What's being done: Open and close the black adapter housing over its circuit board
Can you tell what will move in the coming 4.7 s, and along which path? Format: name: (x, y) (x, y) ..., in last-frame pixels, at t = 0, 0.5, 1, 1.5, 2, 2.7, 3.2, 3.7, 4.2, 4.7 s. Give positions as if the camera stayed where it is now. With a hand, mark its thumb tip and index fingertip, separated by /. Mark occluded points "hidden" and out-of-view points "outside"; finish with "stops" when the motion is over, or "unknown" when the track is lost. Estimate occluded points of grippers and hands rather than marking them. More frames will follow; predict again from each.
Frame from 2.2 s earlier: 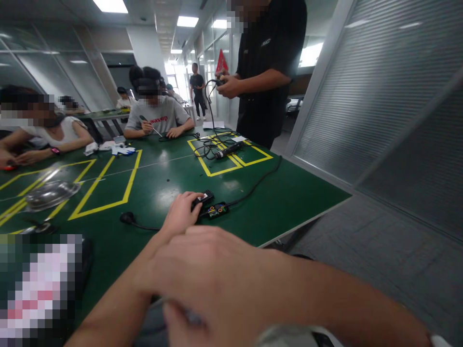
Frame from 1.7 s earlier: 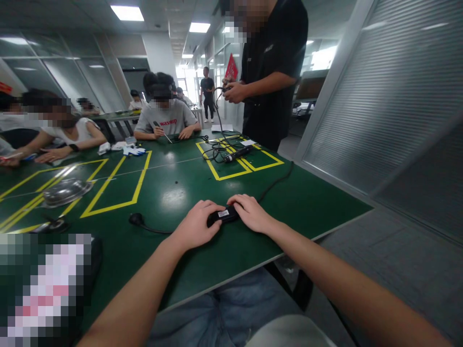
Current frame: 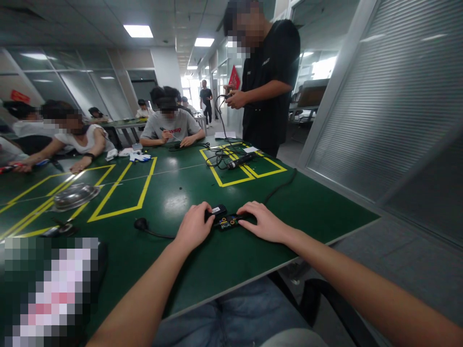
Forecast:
black adapter cover with white label: (216, 212) (219, 211) (219, 211) (216, 211) (229, 219) (230, 220) (220, 213) stops
left hand: (211, 215)/(212, 214) (219, 229)/(218, 227) (214, 225)/(217, 228) (213, 216)/(217, 211) (224, 227)/(232, 221) (225, 227)/(231, 220) (213, 215)/(214, 214) (217, 225)/(219, 228) (219, 223)/(219, 227) (213, 215)/(218, 209)

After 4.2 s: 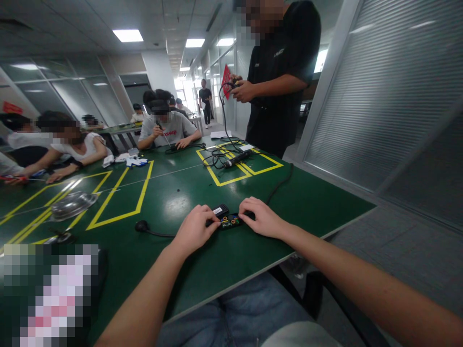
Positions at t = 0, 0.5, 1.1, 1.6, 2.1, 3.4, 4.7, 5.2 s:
black adapter cover with white label: (219, 211) (217, 211) (228, 218) (228, 219) (228, 219) (220, 212) stops
left hand: (218, 223)/(218, 227) (212, 215)/(217, 209) (224, 223)/(230, 220) (223, 223)/(228, 219) (223, 228)/(230, 219) (217, 221)/(217, 224) (216, 223)/(219, 227) (215, 217)/(219, 212)
right hand: (240, 216)/(242, 220) (240, 218)/(238, 215) (235, 224)/(232, 214) (236, 229)/(230, 210) (234, 226)/(231, 216) (239, 219)/(239, 219) (239, 217)/(241, 220) (238, 219)/(234, 212)

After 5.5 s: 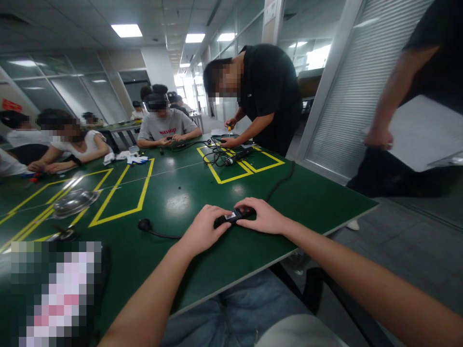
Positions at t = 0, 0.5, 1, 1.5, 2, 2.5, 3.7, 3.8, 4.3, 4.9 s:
black adapter cover with white label: (230, 216) (233, 216) (232, 216) (229, 213) (217, 208) (219, 208) (231, 215) stops
left hand: (228, 224)/(232, 217) (230, 224)/(234, 217) (229, 224)/(233, 217) (225, 219)/(228, 212) (215, 214)/(216, 215) (219, 220)/(219, 223) (228, 223)/(234, 216) stops
right hand: (237, 223)/(234, 210) (238, 222)/(235, 213) (237, 222)/(234, 213) (238, 222)/(235, 208) (241, 216)/(241, 216) (241, 214)/(242, 215) (237, 221)/(236, 213) (237, 221)/(236, 213) (237, 221)/(236, 213) (240, 225)/(237, 212)

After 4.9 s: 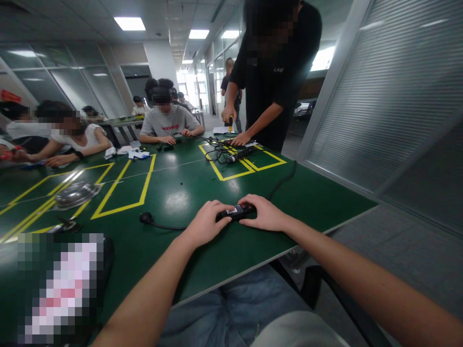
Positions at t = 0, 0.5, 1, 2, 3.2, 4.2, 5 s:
black adapter cover with white label: (232, 211) (232, 212) (225, 205) (223, 206) (221, 206) (235, 212) (223, 206)
left hand: (229, 218)/(235, 211) (229, 220)/(235, 212) (220, 212)/(221, 202) (219, 215)/(219, 219) (218, 209)/(223, 207) (233, 220)/(237, 214) (219, 213)/(221, 214)
right hand: (240, 222)/(237, 209) (238, 219)/(236, 209) (240, 215)/(240, 208) (243, 212)/(242, 212) (244, 212)/(245, 214) (239, 218)/(237, 211) (244, 214)/(244, 213)

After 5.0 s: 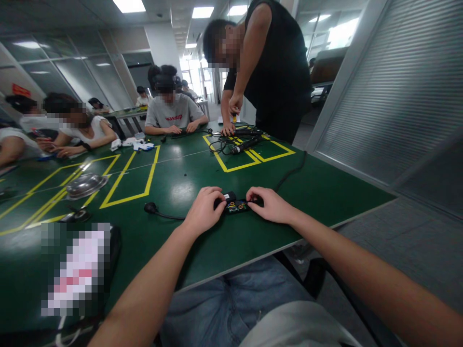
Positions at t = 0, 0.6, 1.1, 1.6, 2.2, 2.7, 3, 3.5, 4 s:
black adapter cover with white label: (226, 198) (227, 198) (227, 198) (224, 197) (240, 209) (243, 210) (240, 207) stops
black corded adapter base with circuit board: (237, 206) (238, 205) (237, 208) (239, 207) (245, 212) (248, 213) (244, 211) stops
left hand: (222, 204)/(224, 205) (222, 207)/(226, 208) (220, 210)/(223, 213) (222, 201)/(227, 196) (241, 216)/(243, 206) (243, 218)/(244, 209) (239, 217)/(242, 209) (236, 214)/(241, 206) (236, 213)/(240, 206)
right hand: (248, 206)/(248, 204) (248, 199)/(249, 202) (249, 203)/(251, 205) (248, 203)/(250, 204) (246, 212)/(244, 205) (247, 213)/(246, 208) (245, 213)/(241, 207) (246, 215)/(239, 205) (241, 213)/(238, 205)

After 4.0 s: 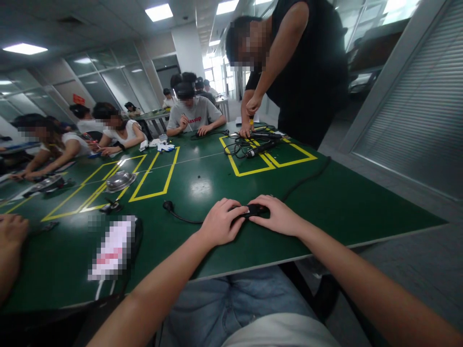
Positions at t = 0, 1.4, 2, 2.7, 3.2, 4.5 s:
black adapter cover with white label: (247, 210) (231, 202) (232, 202) (229, 202) (243, 211) (230, 202)
left hand: (244, 218)/(248, 211) (226, 205)/(227, 206) (231, 214)/(231, 217) (227, 205)/(231, 198) (239, 217)/(246, 210) (230, 218)/(231, 218)
right hand: (249, 218)/(247, 210) (252, 211)/(253, 212) (254, 209)/(253, 211) (255, 209)/(249, 202) (250, 219)/(247, 207) (255, 211)/(254, 212)

